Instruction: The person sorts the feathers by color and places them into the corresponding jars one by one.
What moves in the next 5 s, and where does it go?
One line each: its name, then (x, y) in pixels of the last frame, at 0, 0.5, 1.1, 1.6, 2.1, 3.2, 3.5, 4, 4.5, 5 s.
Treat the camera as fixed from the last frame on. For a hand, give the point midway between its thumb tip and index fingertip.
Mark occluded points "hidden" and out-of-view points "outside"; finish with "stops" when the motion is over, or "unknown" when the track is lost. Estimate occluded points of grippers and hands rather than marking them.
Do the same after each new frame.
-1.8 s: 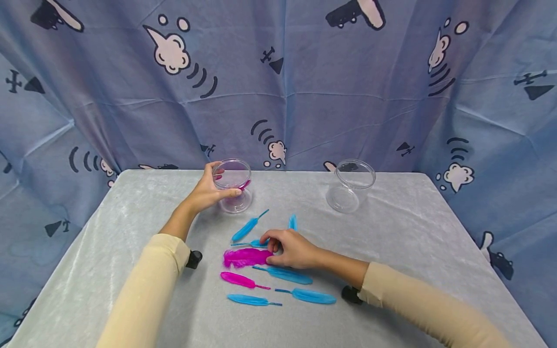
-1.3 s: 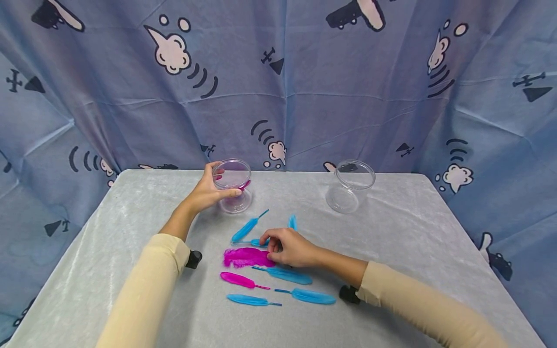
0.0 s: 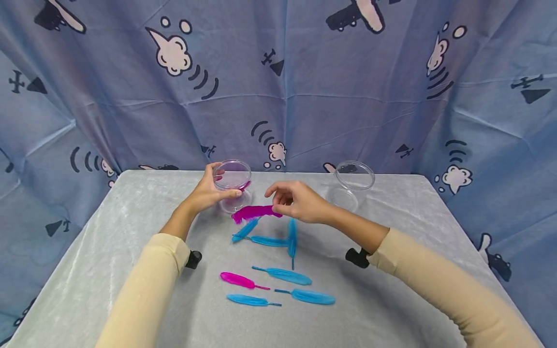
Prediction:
ragged magenta feather: (257, 212) (255, 182) (250, 168) (239, 176) (236, 181) (241, 185) stops
right hand: (278, 204) (281, 174) (273, 162) (262, 167) (258, 167) (253, 226) (245, 246) (238, 263) (235, 272) (233, 272)

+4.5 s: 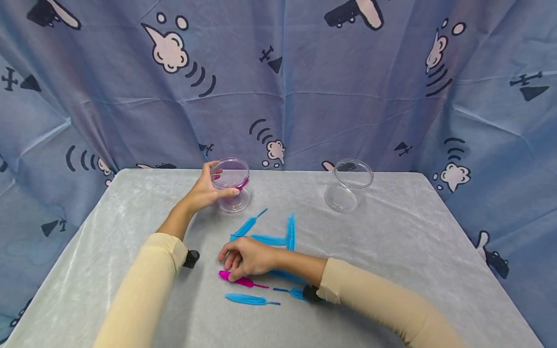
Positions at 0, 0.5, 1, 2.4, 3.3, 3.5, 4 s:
smooth magenta feather: (241, 280) (241, 280) (242, 279) (244, 208) (246, 162) (246, 159) (238, 165)
right hand: (234, 271) (232, 271) (232, 268) (250, 190) (264, 146) (264, 145) (257, 153)

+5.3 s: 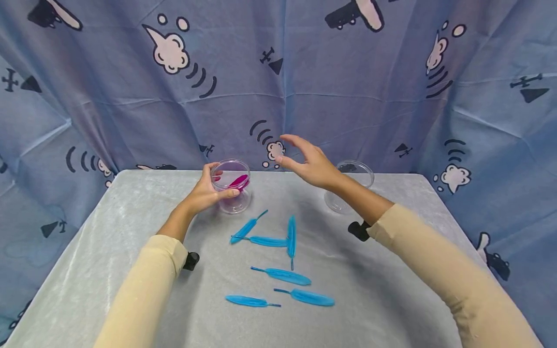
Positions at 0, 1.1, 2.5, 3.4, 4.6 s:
blue feather: (246, 227) (246, 227) (246, 227) (250, 226) (268, 208)
left hand: (239, 176) (238, 176) (258, 199) (257, 227) (269, 213)
right hand: (288, 149) (366, 168) (360, 175) stops

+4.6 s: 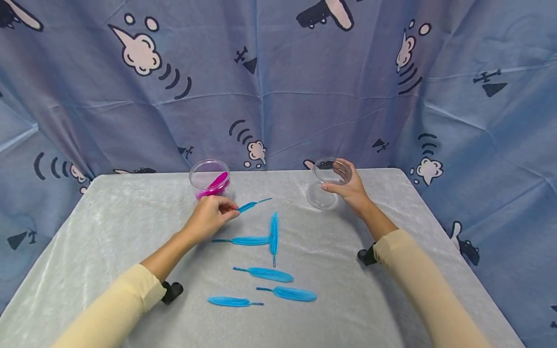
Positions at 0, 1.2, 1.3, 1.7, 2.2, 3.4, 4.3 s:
blue feather: (247, 207) (306, 167) (309, 166) (319, 166) (325, 169) (322, 187) (322, 187)
left hand: (249, 212) (306, 168) (310, 166) (321, 165) (327, 166) (310, 185) (252, 220)

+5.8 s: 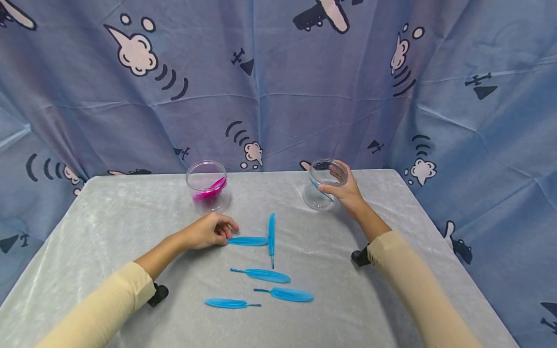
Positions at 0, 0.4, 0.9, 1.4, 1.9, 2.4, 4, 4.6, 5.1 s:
blue feather: (244, 241) (243, 237) (260, 219) (290, 200) (307, 174) (317, 166) (327, 176) (322, 192) (322, 192)
left hand: (243, 237) (241, 232) (258, 215) (287, 195) (302, 172) (308, 160) (328, 163) (331, 169) (308, 188)

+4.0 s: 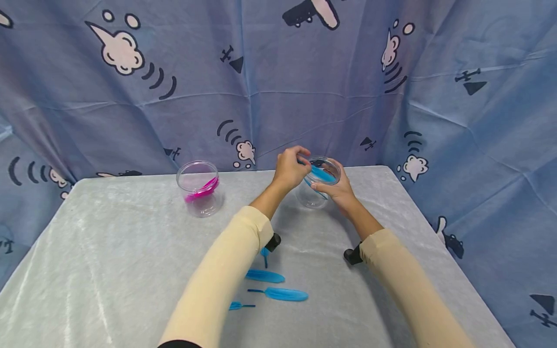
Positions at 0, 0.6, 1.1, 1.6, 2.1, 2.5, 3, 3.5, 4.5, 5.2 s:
blue feather: (320, 174) (315, 190) stops
blue feather: (265, 253) (265, 253) (265, 253) (265, 253) (265, 253) (256, 242) (255, 243) (257, 236) (275, 188) (295, 157)
left hand: (320, 161) (323, 167) (300, 186) (278, 201) (274, 212) (274, 214) (274, 214) (275, 205) (285, 164) (295, 137)

